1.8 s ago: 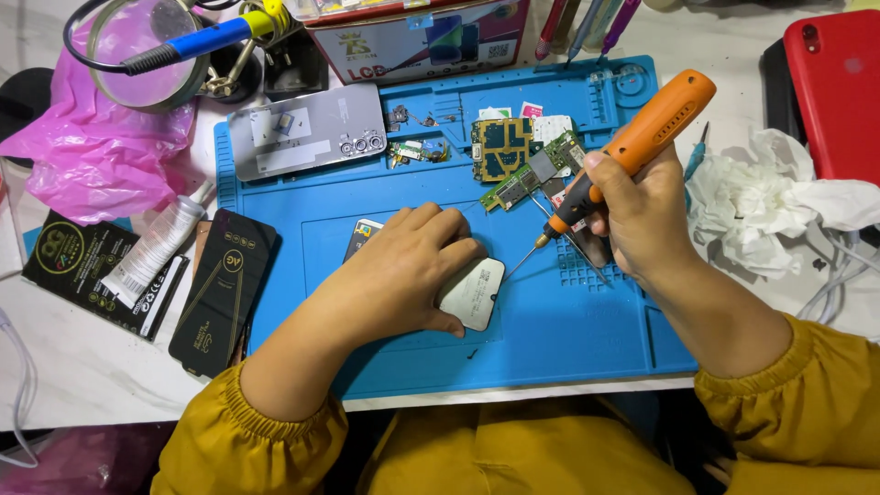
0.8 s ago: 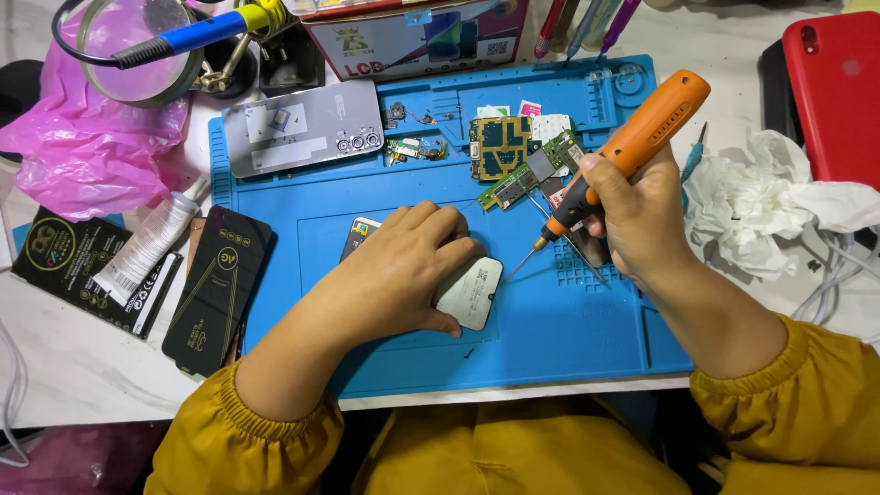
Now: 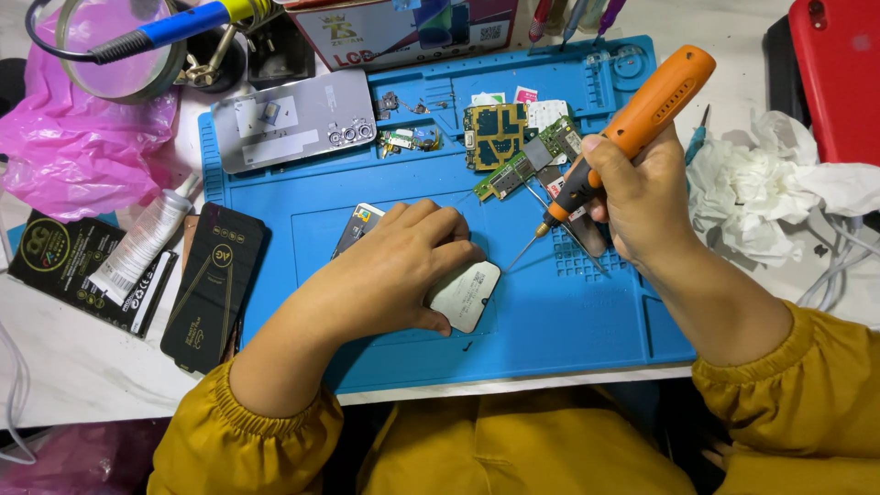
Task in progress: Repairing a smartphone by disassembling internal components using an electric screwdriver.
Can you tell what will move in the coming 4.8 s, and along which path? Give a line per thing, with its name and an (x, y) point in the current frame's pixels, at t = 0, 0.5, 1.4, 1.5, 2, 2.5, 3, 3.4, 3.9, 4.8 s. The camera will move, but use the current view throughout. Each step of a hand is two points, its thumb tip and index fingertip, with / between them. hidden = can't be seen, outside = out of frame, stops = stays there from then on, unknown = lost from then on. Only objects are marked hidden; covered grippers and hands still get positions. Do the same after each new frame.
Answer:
left hand: (445, 344)/(475, 259) (446, 343)/(475, 261) (446, 343)/(480, 261) (445, 343)/(482, 263) (413, 343)/(463, 250) (392, 293)/(451, 246) (429, 311)/(480, 246) (436, 319)/(467, 212) (394, 298)/(419, 181) (438, 324)/(469, 230)
right hand: (590, 139)/(617, 128) (589, 140)/(615, 131) (584, 141)/(611, 134) (585, 141)/(613, 132) (591, 141)/(615, 132) (583, 149)/(606, 138) stops

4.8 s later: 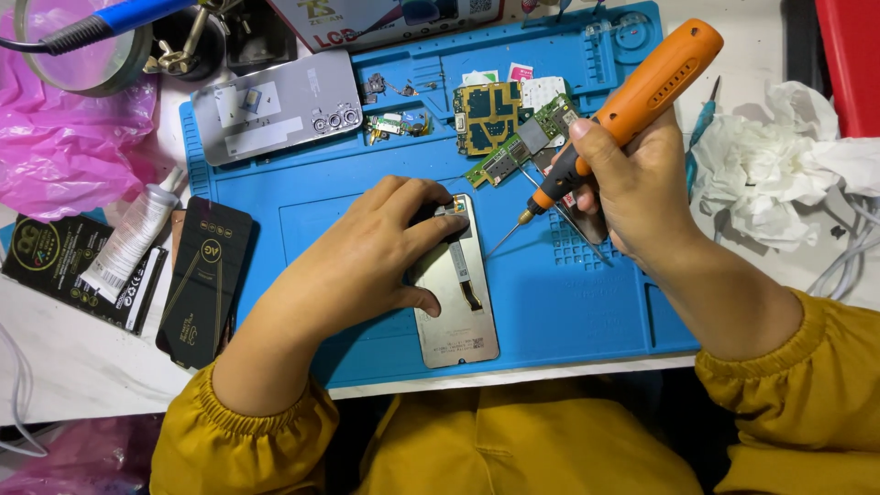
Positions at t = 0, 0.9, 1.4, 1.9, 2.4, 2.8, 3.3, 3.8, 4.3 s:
right hand: (579, 122)/(611, 117) (568, 133)/(600, 124) (590, 114)/(619, 112) stops

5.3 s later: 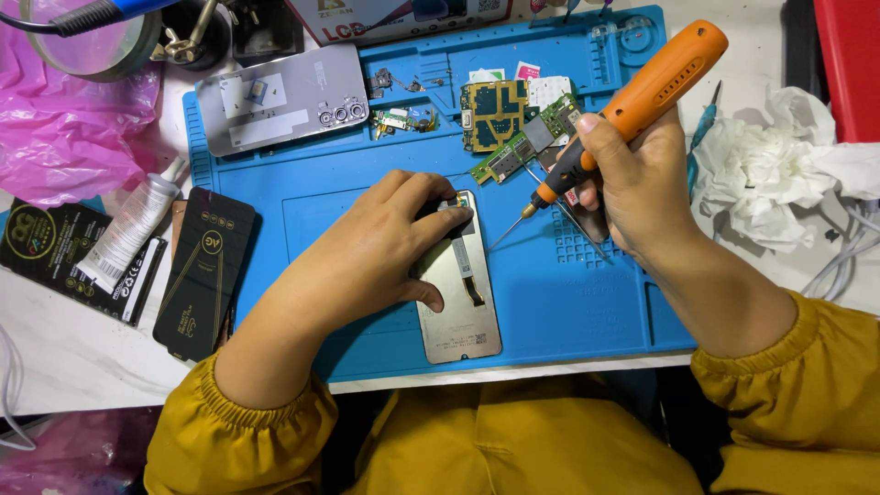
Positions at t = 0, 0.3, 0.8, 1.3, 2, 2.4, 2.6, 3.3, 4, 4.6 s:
orange electric rotary screwdriver: (620, 118) (618, 120) (637, 115) (641, 115) (632, 149) (630, 146) (630, 145) (633, 142) (621, 146) (620, 146)
silver-backed phone display panel: (451, 276) (451, 275) (451, 278) (442, 282) (443, 293) stops
left hand: (439, 314)/(465, 211) (438, 314)/(466, 211) (423, 346)/(483, 225) (429, 343)/(432, 236) (472, 339)/(458, 263) (470, 340)/(459, 264) (469, 343)/(459, 265) (466, 343)/(468, 258) (469, 339)/(461, 265) (468, 341)/(458, 266)
right hand: (588, 115)/(613, 113) (584, 118)/(612, 116) (603, 112)/(626, 108) (609, 110)/(633, 105) (599, 145)/(614, 143) (601, 143)/(615, 139) (600, 140)/(615, 140) (602, 139)/(620, 134) (592, 150)/(608, 136) (591, 152)/(606, 140)

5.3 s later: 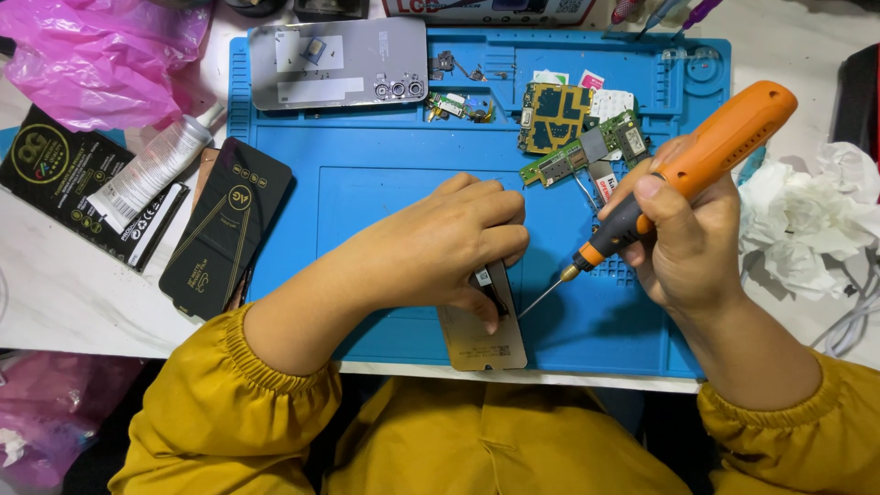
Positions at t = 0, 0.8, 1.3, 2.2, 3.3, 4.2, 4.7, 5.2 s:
orange electric rotary screwdriver: (671, 179) (666, 185) (665, 184) (652, 189) (654, 187) (646, 192) (642, 194) (683, 183)
right hand: (641, 179)/(654, 173) (631, 186)/(645, 182) (632, 185)/(644, 180) (618, 193)/(631, 185) (618, 193)/(630, 186) (608, 198)/(621, 192) (607, 198)/(623, 186) (650, 185)/(666, 180)

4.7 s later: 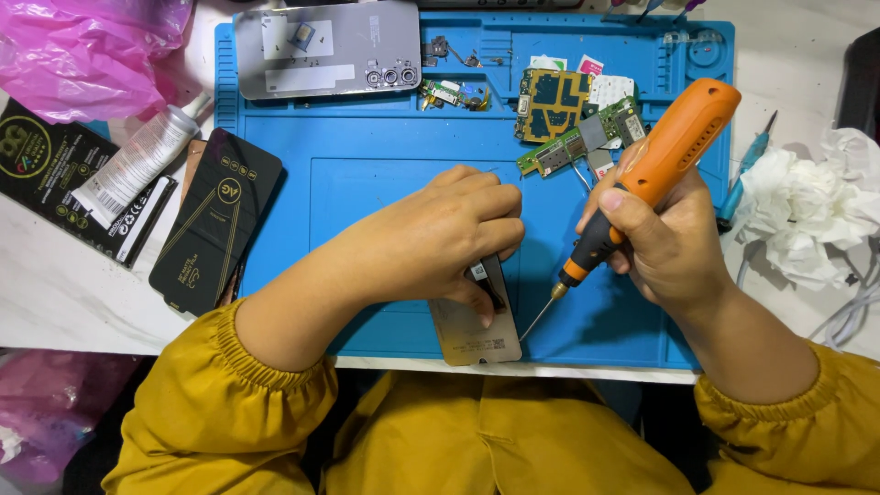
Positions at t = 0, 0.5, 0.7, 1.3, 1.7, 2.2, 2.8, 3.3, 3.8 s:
orange electric rotary screwdriver: (642, 184) (684, 173) (682, 178) (680, 182) (679, 184) (678, 180) (660, 188) (665, 182) (675, 174)
left hand: (485, 328)/(492, 254) (492, 328)/(490, 257) (492, 328)/(489, 258) (491, 330)/(489, 257) (493, 331)/(490, 255) (492, 332)/(488, 257) (491, 333)/(490, 255) (492, 331)/(488, 258) (471, 306)/(483, 243)
right hand: (606, 189)/(622, 176) (651, 175)/(667, 169) (651, 179)/(666, 170) (647, 187)/(663, 172) (647, 188)/(662, 173) (646, 181)/(662, 170) (627, 190)/(642, 175) (626, 187)/(644, 184) (636, 178)/(655, 178)

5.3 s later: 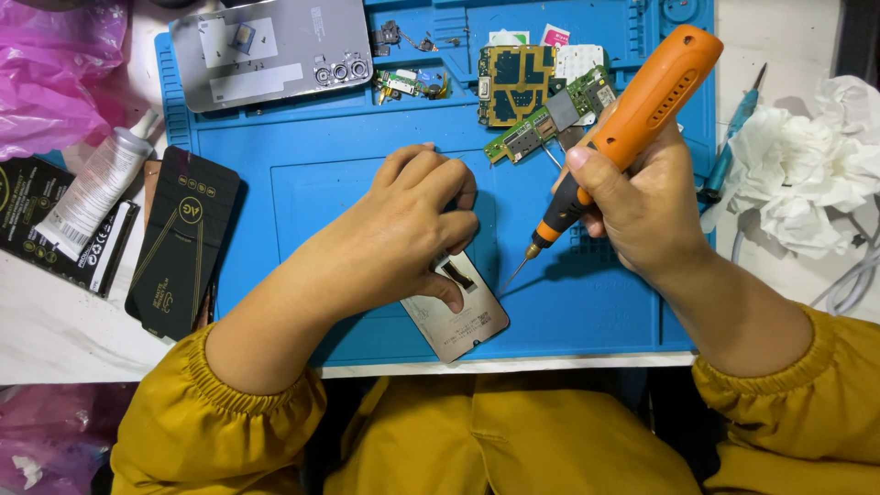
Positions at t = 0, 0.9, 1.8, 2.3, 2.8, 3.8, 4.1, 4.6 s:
orange electric rotary screwdriver: (612, 142) (609, 143) (603, 146) (598, 150) (593, 153) (604, 144) stops
right hand: (572, 150)/(598, 133) (568, 153)/(597, 136) (561, 157)/(587, 139) (558, 161)/(583, 144) (554, 167)/(578, 150) (563, 155)/(593, 137) stops

